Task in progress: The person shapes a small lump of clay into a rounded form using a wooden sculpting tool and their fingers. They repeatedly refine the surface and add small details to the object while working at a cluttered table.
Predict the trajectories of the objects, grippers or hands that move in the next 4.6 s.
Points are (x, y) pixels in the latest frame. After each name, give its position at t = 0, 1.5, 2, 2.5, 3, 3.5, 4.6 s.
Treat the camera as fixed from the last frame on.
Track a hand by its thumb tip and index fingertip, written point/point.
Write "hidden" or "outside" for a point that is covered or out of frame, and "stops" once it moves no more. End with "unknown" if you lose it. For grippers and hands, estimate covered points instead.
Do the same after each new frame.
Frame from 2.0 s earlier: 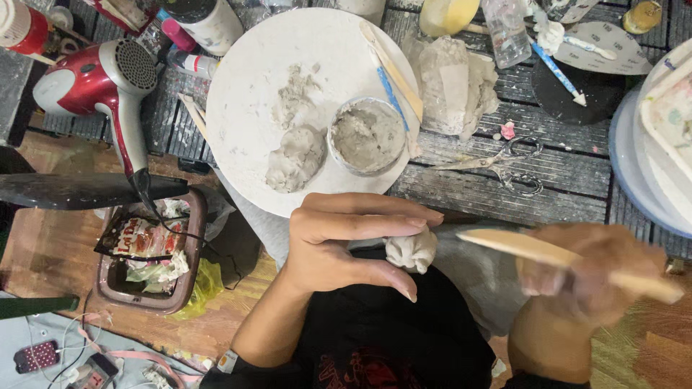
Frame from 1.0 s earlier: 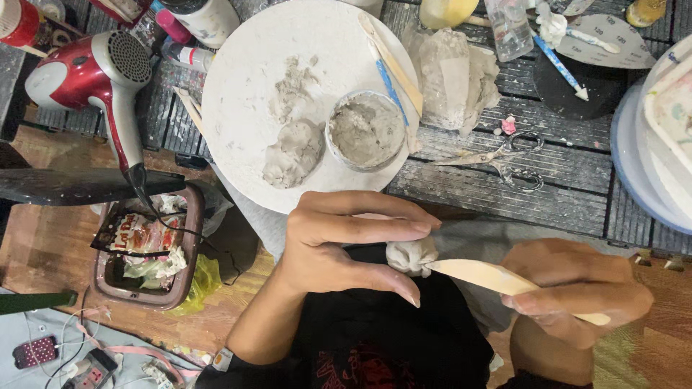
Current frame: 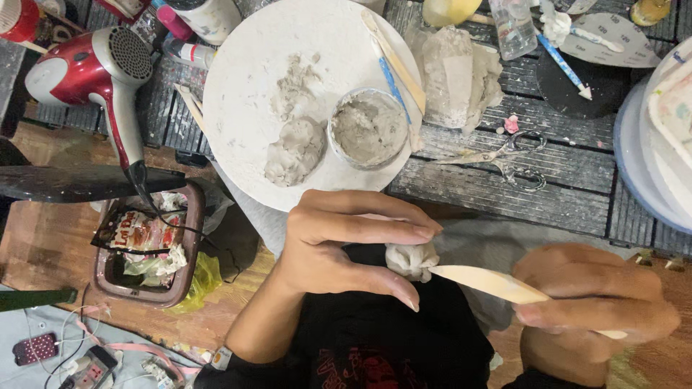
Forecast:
small rounded clay sculpture: (411, 259) (412, 216) (415, 222) stops
wooden sculpting knife: (527, 296) (505, 308) (495, 302) (501, 307) (534, 322) (556, 285) (555, 275)
left hand: (409, 299)/(417, 231) (429, 260)/(417, 197) (425, 259)/(416, 212) (425, 260)/(419, 209) (426, 260)/(420, 215) (425, 259)/(426, 218) (413, 253)/(418, 189)
right hand: (543, 318)/(539, 306) (507, 337)/(497, 306) (510, 328)/(517, 306) (507, 329)/(513, 304) (539, 349)/(525, 324) (569, 302)/(549, 271) (579, 300)/(565, 268)

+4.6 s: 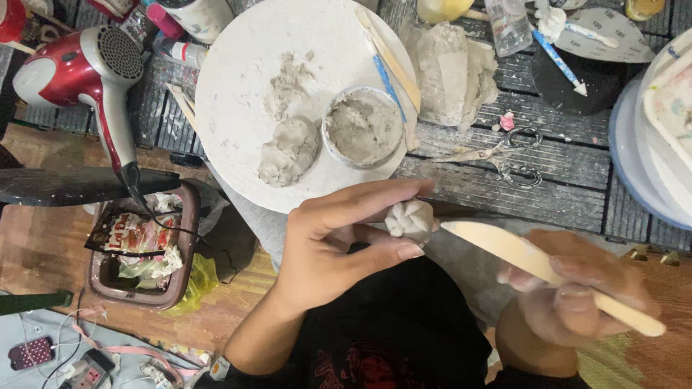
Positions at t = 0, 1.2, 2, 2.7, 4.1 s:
small rounded clay sculpture: (410, 220) (390, 189) (392, 198) (392, 217) (280, 254)
wooden sculpting knife: (551, 272) (495, 271) (492, 267) (492, 275) (491, 224)
left hand: (409, 252)/(413, 187) (399, 221)/(385, 160) (405, 233)/(387, 171) (398, 256)/(390, 202) (256, 262)/(349, 163)
right hand: (576, 297)/(561, 264) (482, 274)/(479, 243) (505, 296)/(499, 257) (516, 309)/(504, 271) (482, 206)/(503, 256)

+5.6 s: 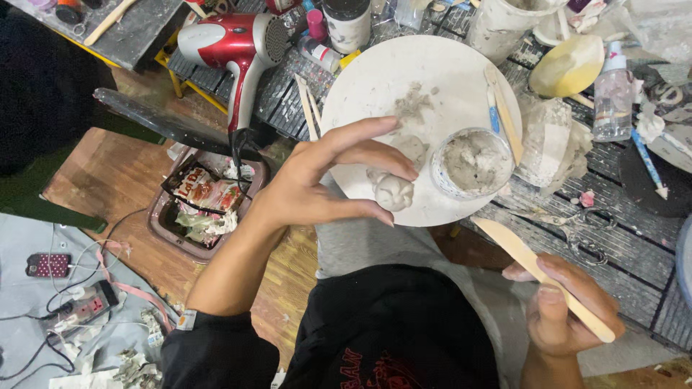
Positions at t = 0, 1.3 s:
small rounded clay sculpture: (393, 190) (351, 129)
wooden sculpting knife: (544, 276) (584, 222)
left hand: (387, 226)/(388, 125) (370, 153)/(322, 102)
right hand: (552, 290)/(551, 263) (588, 232)/(590, 230)

